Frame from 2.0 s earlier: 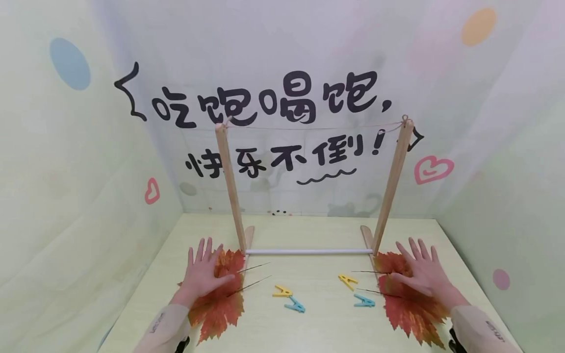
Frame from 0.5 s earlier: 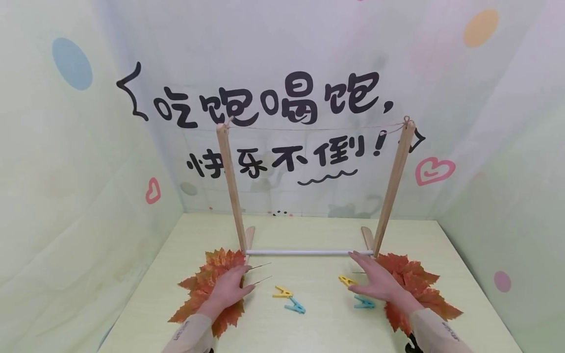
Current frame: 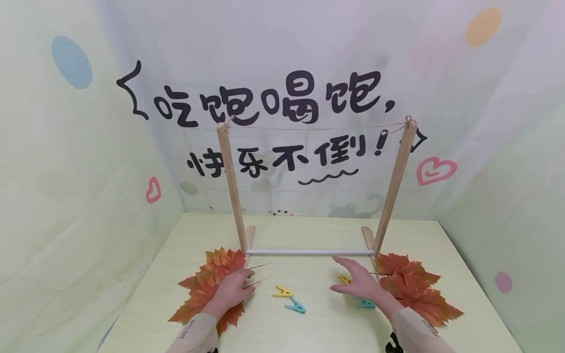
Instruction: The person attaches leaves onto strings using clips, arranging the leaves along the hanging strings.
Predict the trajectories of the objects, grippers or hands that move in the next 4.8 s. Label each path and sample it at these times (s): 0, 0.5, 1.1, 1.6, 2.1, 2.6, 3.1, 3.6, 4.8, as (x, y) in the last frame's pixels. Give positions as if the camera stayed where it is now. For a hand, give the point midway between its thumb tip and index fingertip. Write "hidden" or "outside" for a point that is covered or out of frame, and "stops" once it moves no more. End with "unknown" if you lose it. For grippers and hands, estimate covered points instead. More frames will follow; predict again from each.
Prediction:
red-orange maple leaf: (205, 304) (205, 304) (204, 303) (203, 303) (200, 300) (201, 295) (202, 287) (202, 279) (221, 253)
yellow clothespin: (283, 292) (283, 292) (283, 292) (283, 292) (283, 292) (279, 290) (285, 281) (293, 266) (299, 233)
left hand: (246, 280) (246, 284) (247, 284) (245, 280) (242, 277) (241, 274) (241, 268) (241, 259) (242, 219)
right hand: (322, 271) (300, 278) (278, 286) (273, 290) (269, 290) (265, 291) (270, 279) (277, 264) (285, 233)

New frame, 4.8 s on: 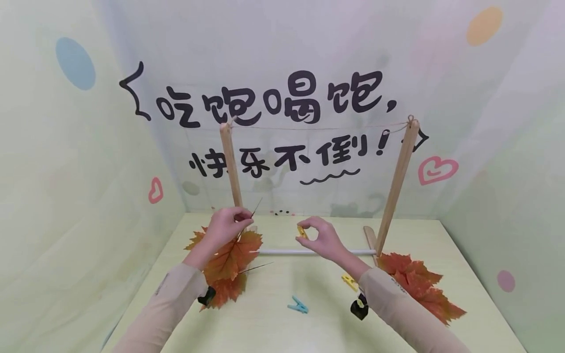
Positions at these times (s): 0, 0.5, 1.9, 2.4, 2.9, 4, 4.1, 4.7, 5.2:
red-orange maple leaf: (228, 252) (238, 237) (260, 193) stops
yellow clothespin: (302, 232) (306, 221) (302, 178) (286, 158) (279, 136) (266, 119) (264, 119) (260, 123) (259, 123)
left hand: (244, 219) (250, 202) (251, 150) stops
right hand: (288, 232) (292, 220) (291, 174) (282, 155) (275, 134) (264, 114) (263, 114) (257, 118) (257, 118)

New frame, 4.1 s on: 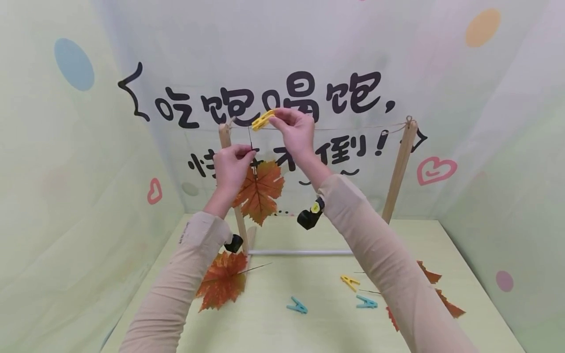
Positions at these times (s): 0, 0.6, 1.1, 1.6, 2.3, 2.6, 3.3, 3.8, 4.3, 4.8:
left hand: (246, 149) (246, 149) (246, 150) (246, 151) (241, 162) (246, 176) (250, 213) (252, 233) (249, 246) (249, 257)
right hand: (261, 115) (256, 118) (255, 118) (260, 115) (284, 131) (300, 150) (324, 194) (327, 223) (317, 242) (305, 263)

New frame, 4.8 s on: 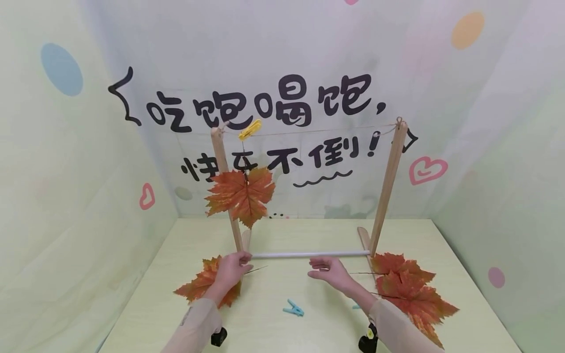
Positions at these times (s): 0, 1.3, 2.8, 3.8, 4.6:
red-orange maple leaf: (207, 281) (209, 278) (223, 276) (248, 275) (264, 252)
blue clothespin: (294, 309) (294, 309) (289, 305) (301, 270) (316, 237)
left hand: (244, 260) (245, 270) (249, 254) (259, 239) (273, 215)
right hand: (300, 265) (283, 294) (276, 306) (285, 269) (301, 236)

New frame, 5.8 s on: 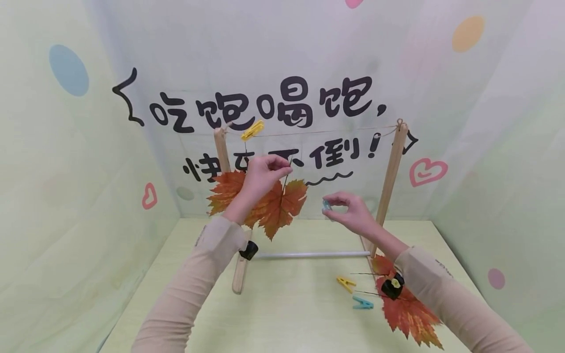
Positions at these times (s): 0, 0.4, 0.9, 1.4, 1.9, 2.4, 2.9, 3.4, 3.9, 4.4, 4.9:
red-orange maple leaf: (276, 206) (278, 195) (281, 196) (281, 193) (285, 192) (283, 191) (283, 190) (281, 191) (279, 191) (282, 190) (277, 192)
blue clothespin: (327, 205) (326, 204) (326, 200) (323, 179) (311, 147) (300, 131) (296, 128) (290, 129) stops
left hand: (282, 168) (278, 152) (277, 152) (277, 151) (278, 151) (276, 149) (276, 148) (274, 150) (273, 150) (274, 150) (270, 152)
right hand: (314, 206) (313, 205) (315, 197) (313, 175) (304, 144) (296, 128) (295, 124) (288, 124) (285, 123) (285, 124) (299, 126)

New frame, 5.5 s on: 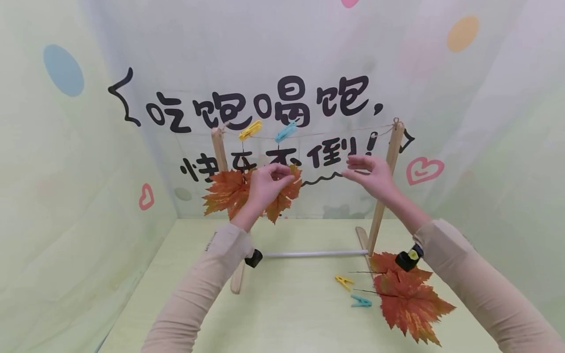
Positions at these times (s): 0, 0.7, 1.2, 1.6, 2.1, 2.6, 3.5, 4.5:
red-orange maple leaf: (412, 308) (412, 308) (412, 308) (412, 308) (412, 308) (412, 308) (397, 285) (389, 283)
left hand: (283, 174) (316, 211) (330, 235) (341, 259) (349, 277) (349, 288) (347, 281) (354, 263)
right hand: (335, 165) (364, 217) (374, 242) (373, 256) (378, 267) (379, 273) (382, 271) (385, 257)

